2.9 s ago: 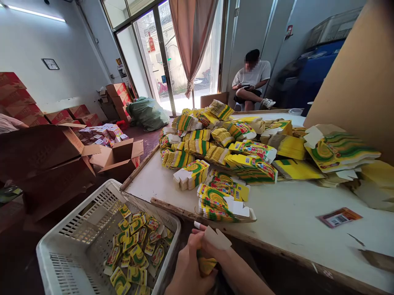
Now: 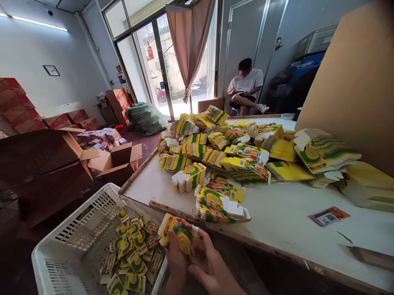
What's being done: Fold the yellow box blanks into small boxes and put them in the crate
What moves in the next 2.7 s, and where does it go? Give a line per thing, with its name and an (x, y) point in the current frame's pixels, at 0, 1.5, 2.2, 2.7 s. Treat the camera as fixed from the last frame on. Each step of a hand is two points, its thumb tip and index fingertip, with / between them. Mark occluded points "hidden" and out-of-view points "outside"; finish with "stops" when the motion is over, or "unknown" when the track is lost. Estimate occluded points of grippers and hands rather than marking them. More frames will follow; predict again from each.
yellow box blank: (179, 234) (205, 259) (204, 249) (151, 221)
right hand: (188, 266)/(190, 231) (200, 243)/(198, 220) (215, 262)/(205, 253) (217, 207)/(217, 194)

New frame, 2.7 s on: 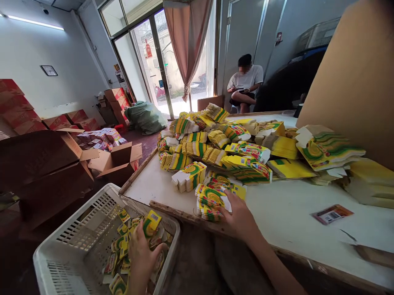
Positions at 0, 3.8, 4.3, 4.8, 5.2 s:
yellow box blank: (213, 199) (207, 242) (208, 244) (200, 249) hidden
right hand: (218, 207)/(218, 194) (205, 245)/(198, 236) (209, 262)/(204, 247) (201, 266)/(198, 236) (222, 204)/(221, 195)

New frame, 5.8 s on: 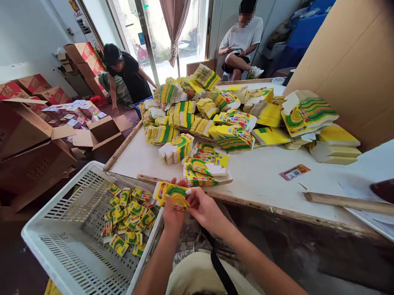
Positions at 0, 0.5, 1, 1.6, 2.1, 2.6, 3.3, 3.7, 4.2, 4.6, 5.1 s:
yellow box blank: (172, 195) (176, 194) (191, 202) (197, 212) (188, 205) (192, 203) hidden hidden hidden hidden hidden
yellow plastic bag: (52, 288) (52, 288) (52, 288) (52, 288) (52, 288) (52, 288) (52, 288) (52, 288) (52, 288) outside outside
left hand: (170, 194)/(181, 186) (164, 199)/(173, 192) (185, 219)/(178, 185) (197, 221)/(194, 201) (192, 215)/(185, 196) (192, 213)/(191, 191) (181, 209)/(179, 197) (204, 199)/(192, 171) (102, 215)/(73, 202) unknown
right hand: (190, 206)/(188, 195) (180, 208)/(184, 200) (200, 201)/(195, 204) (191, 204)/(184, 193) (193, 212)/(184, 209) (191, 212)/(187, 201) (215, 165)/(210, 161) (226, 181)/(214, 182) unknown

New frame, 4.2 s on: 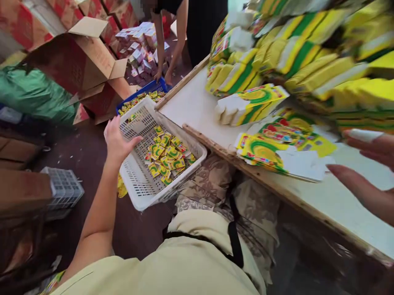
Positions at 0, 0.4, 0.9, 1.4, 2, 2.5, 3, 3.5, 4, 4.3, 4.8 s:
yellow box blank: (274, 156) (274, 156) (274, 156) (274, 156) (265, 146) (244, 160) (244, 169) (285, 174) (283, 186) (278, 203) (265, 189)
yellow plastic bag: (121, 187) (116, 196) (113, 202) (98, 214) hidden hidden hidden hidden hidden hidden hidden

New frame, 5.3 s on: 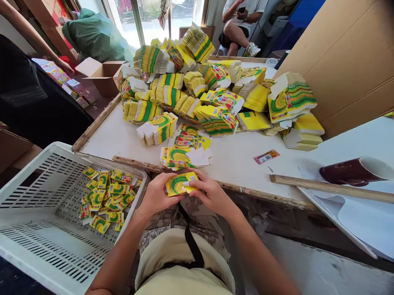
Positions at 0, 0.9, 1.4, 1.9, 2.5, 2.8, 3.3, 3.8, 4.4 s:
yellow box blank: (183, 157) (175, 160) (155, 178) (157, 182) (166, 180) (171, 195) (178, 192) (171, 184) (170, 182)
left hand: (183, 195)/(178, 177) (169, 187)/(167, 174) (152, 175)/(167, 166) (153, 176)/(169, 171) (154, 182)/(158, 172) (180, 208)/(177, 181) (179, 199)/(178, 183) (171, 195)/(167, 178) (170, 194)/(168, 176)
right hand: (188, 191)/(184, 186) (186, 170)/(186, 160) (168, 192)/(174, 180) (166, 197)/(171, 177) (185, 181)/(182, 184) (177, 193)/(173, 183) (174, 186)/(170, 172) (179, 190)/(170, 180) (176, 189)/(170, 179)

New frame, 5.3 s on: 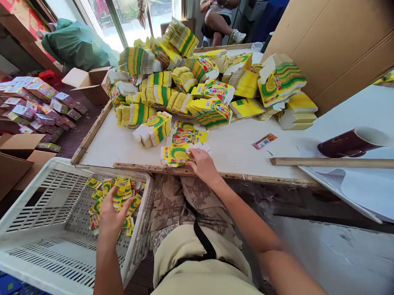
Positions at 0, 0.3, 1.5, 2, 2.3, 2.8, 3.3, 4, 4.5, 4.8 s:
yellow box blank: (180, 154) (172, 158) (171, 185) (175, 192) (168, 192) (172, 192) (118, 186) hidden hidden hidden
yellow box blank: hidden hidden (185, 151) (185, 151) (185, 151) (185, 151) (181, 153) (178, 155) (166, 187) (164, 191)
left hand: (133, 196)/(118, 185) (168, 188)/(164, 171) unknown
right hand: (188, 161)/(186, 151) (182, 173)/(180, 157) (176, 186)/(170, 187) (165, 184)/(164, 175) (165, 200)/(161, 184) (180, 199)/(176, 192) (188, 164)/(188, 152) (189, 167)/(183, 154) (169, 188)/(178, 183) (167, 196)/(176, 191)

